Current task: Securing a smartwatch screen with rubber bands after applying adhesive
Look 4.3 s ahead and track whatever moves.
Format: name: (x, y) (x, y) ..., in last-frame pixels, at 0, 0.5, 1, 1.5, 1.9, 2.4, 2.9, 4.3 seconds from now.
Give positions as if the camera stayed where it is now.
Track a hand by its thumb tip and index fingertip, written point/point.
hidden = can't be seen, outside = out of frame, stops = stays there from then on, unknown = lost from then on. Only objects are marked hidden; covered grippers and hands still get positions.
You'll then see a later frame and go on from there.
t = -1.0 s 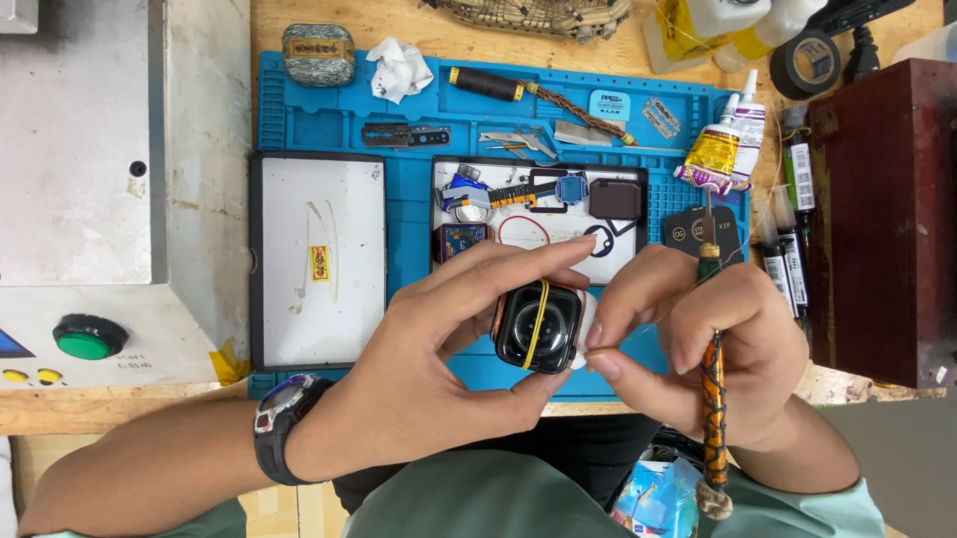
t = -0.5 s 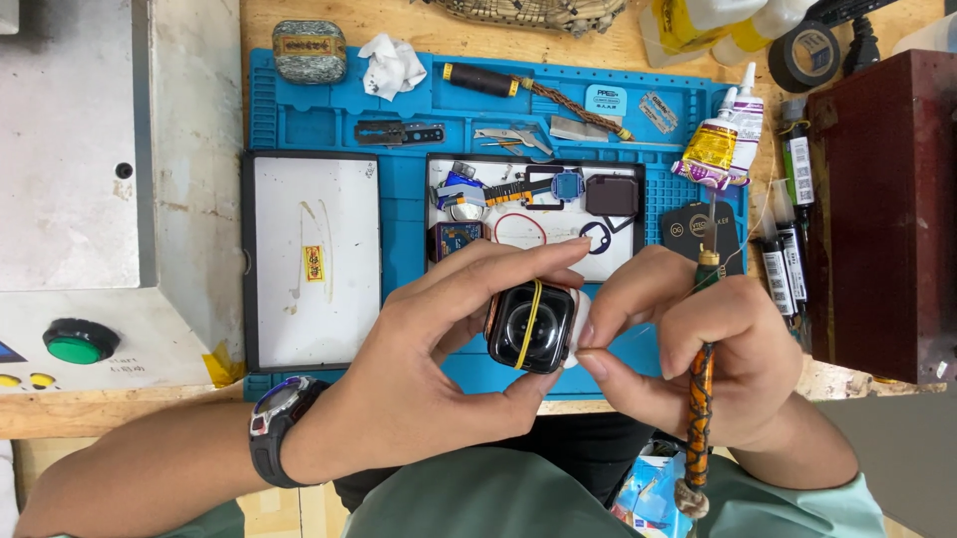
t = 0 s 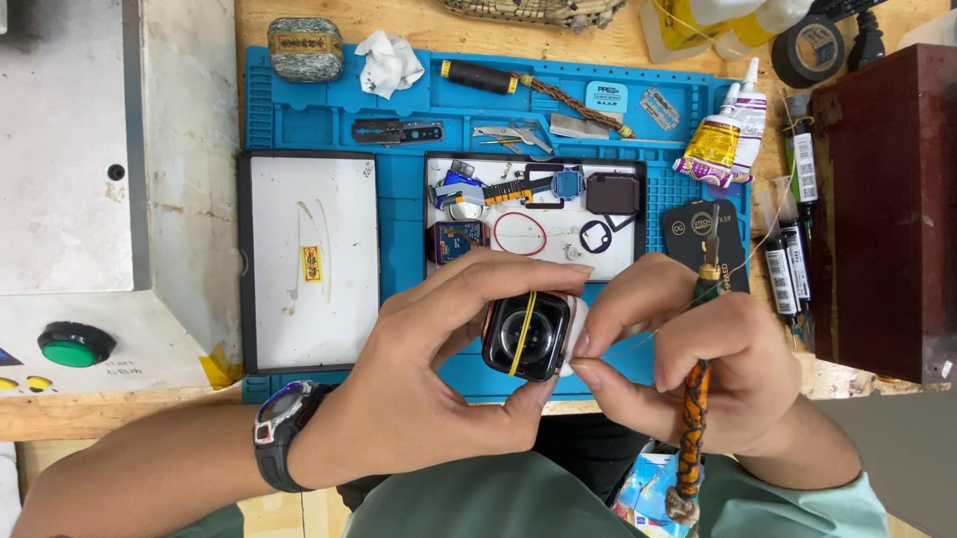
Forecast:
black smartwatch with yellow rubber band: (526, 335) (523, 343) (526, 344) (527, 341) (517, 336) (505, 333) (503, 332) (487, 286)
orange and black wrapped hand tool: (695, 396) (689, 401) (685, 391) (683, 387) (668, 384) (647, 386) (646, 386) outside
small white wipe: (574, 333) (573, 339) (576, 341) (576, 337) (564, 335) (549, 336) (547, 336) hidden
left hand: (548, 377)/(576, 276) (539, 379)/(569, 299) (545, 376)/(574, 298) (543, 376)/(577, 296) (535, 369)/(572, 298) (516, 369)/(559, 304) (508, 374)/(556, 304) (510, 321)/(546, 244)
right hand: (594, 381)/(666, 376) (590, 392)/(662, 382) (586, 385)/(660, 371) (587, 381)/(654, 365) (573, 378)/(639, 362) (558, 380)/(616, 365) (557, 379)/(616, 366) outside

